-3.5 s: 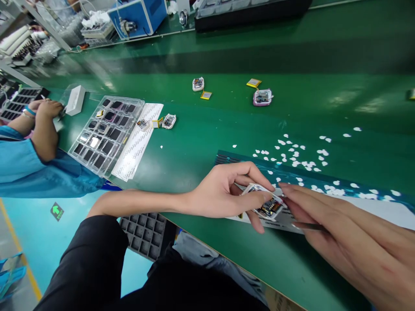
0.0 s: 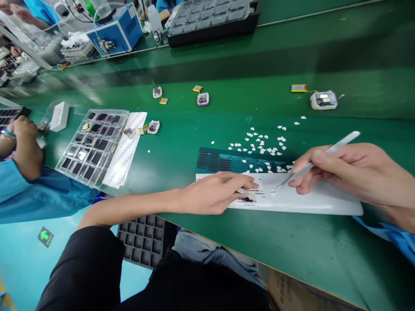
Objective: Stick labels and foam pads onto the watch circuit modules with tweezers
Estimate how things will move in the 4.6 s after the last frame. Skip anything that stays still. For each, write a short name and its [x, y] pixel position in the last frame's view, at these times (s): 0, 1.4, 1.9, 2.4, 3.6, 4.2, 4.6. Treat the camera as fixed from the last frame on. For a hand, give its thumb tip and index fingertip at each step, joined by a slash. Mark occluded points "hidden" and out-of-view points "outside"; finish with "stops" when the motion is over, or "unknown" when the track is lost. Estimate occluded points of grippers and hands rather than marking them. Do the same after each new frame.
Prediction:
metal tweezers: [316, 162] hidden hidden [286, 164] [279, 164] [286, 171] hidden
white watch module with battery: [246, 194] [239, 182] [236, 182] [218, 149] [213, 162] [191, 125] [212, 134]
left hand: [241, 195]/[253, 192] [243, 198]/[262, 173] [245, 196]/[260, 175] [221, 147]/[226, 147] [229, 170]/[227, 174] [188, 122]/[195, 120] [215, 137]/[208, 137]

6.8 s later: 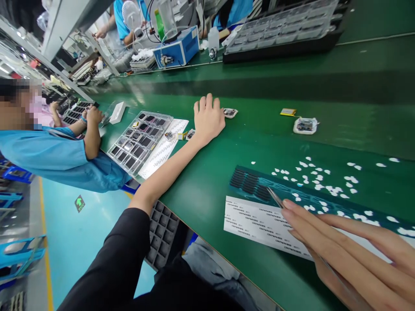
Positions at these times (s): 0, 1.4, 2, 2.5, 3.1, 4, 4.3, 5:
metal tweezers: [295, 220] [308, 246] [353, 259] [356, 248] [322, 245] [300, 247] [306, 258] [351, 269]
white watch module with battery: [305, 126] [305, 126] [280, 123] [303, 201] [299, 207] [286, 198] [288, 202] [289, 215]
left hand: [220, 111]/[217, 103] [274, 133]/[273, 123] [283, 123]/[283, 118] [293, 207]/[333, 198] [288, 220]/[326, 207] [286, 201]/[304, 202] [290, 206]/[305, 211] [298, 212]/[309, 223]
right hand: [314, 251]/[290, 223] [316, 242]/[300, 219] [321, 228]/[318, 213] [333, 217]/[343, 196] [306, 218]/[315, 223] [342, 251]/[300, 211] [328, 241]/[290, 213] [317, 239]/[312, 212]

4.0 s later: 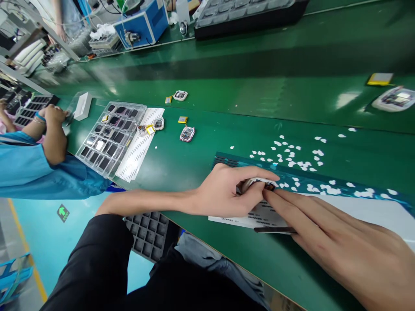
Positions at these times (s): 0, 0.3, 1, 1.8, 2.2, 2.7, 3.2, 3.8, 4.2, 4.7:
metal tweezers: [276, 230] [281, 238] [320, 242] [330, 213] [304, 230] [282, 235] [318, 224] [318, 195] [333, 195] [348, 194]
white watch module with battery: [259, 185] [260, 189] [266, 204] [265, 196] [264, 193] [263, 198] [258, 205] [265, 202] [278, 208] [276, 220]
left hand: [261, 184]/[278, 182] [265, 190]/[279, 191] [272, 194]/[283, 203] [270, 189]/[276, 190] [266, 192]/[262, 182] [272, 199]/[262, 196] [266, 205]/[261, 211] [276, 206]/[273, 196] [291, 213]/[283, 201] [266, 215]/[268, 213]
right hand: [311, 225]/[274, 196] [299, 217]/[266, 196] [290, 216]/[285, 193] [312, 217]/[310, 189] [302, 230]/[292, 199] [286, 222]/[277, 189] [289, 205]/[274, 196] [278, 197]/[272, 197] [332, 186]/[308, 212] [320, 196]/[335, 214]

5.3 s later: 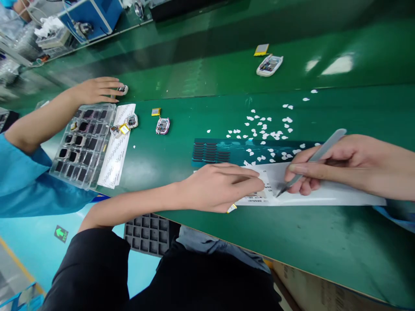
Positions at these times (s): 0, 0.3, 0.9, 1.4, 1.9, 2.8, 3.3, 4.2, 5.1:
metal tweezers: [311, 162] [321, 156] [311, 162] [307, 160] [310, 158] [325, 157] [343, 140] [280, 185] [282, 197]
white watch module with battery: [257, 194] [257, 193] [258, 185] [260, 185] [260, 185] [258, 184] [232, 143] [228, 169] [213, 139]
left hand: [239, 186]/[254, 189] [239, 185]/[257, 187] [257, 194]/[277, 171] [257, 200]/[273, 168] [259, 202]/[272, 169] [257, 193]/[270, 170] [230, 147]/[233, 145] [227, 171]/[223, 172] [217, 135]/[214, 144]
right hand: [288, 173]/[298, 192] [300, 162]/[310, 182] [304, 152]/[287, 171] [296, 150]/[280, 170] [296, 147]/[281, 173] [301, 154]/[277, 177] [311, 148]/[281, 133] [252, 165]/[229, 158] unknown

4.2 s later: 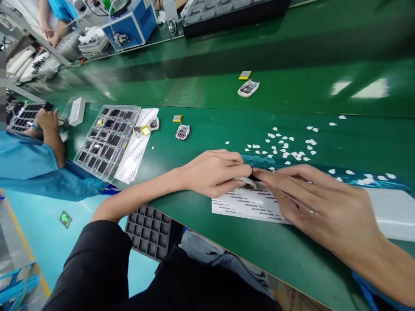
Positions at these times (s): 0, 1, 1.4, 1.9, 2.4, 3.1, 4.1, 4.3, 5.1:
metal tweezers: [302, 205] [302, 218] [302, 223] [291, 228] [285, 228] [275, 228] [296, 215] [298, 220] [312, 244]
white watch module with battery: [245, 181] [236, 151] [245, 157] [237, 159] [237, 160] [240, 159] [239, 151] [227, 134] [236, 102]
left hand: [245, 184]/[239, 183] [241, 148]/[236, 156] [254, 165]/[232, 156] [247, 165]/[219, 162] [251, 167]/[218, 164] [255, 165]/[226, 161] [242, 158]/[237, 144] [223, 138]/[225, 127] [215, 104]/[215, 90]

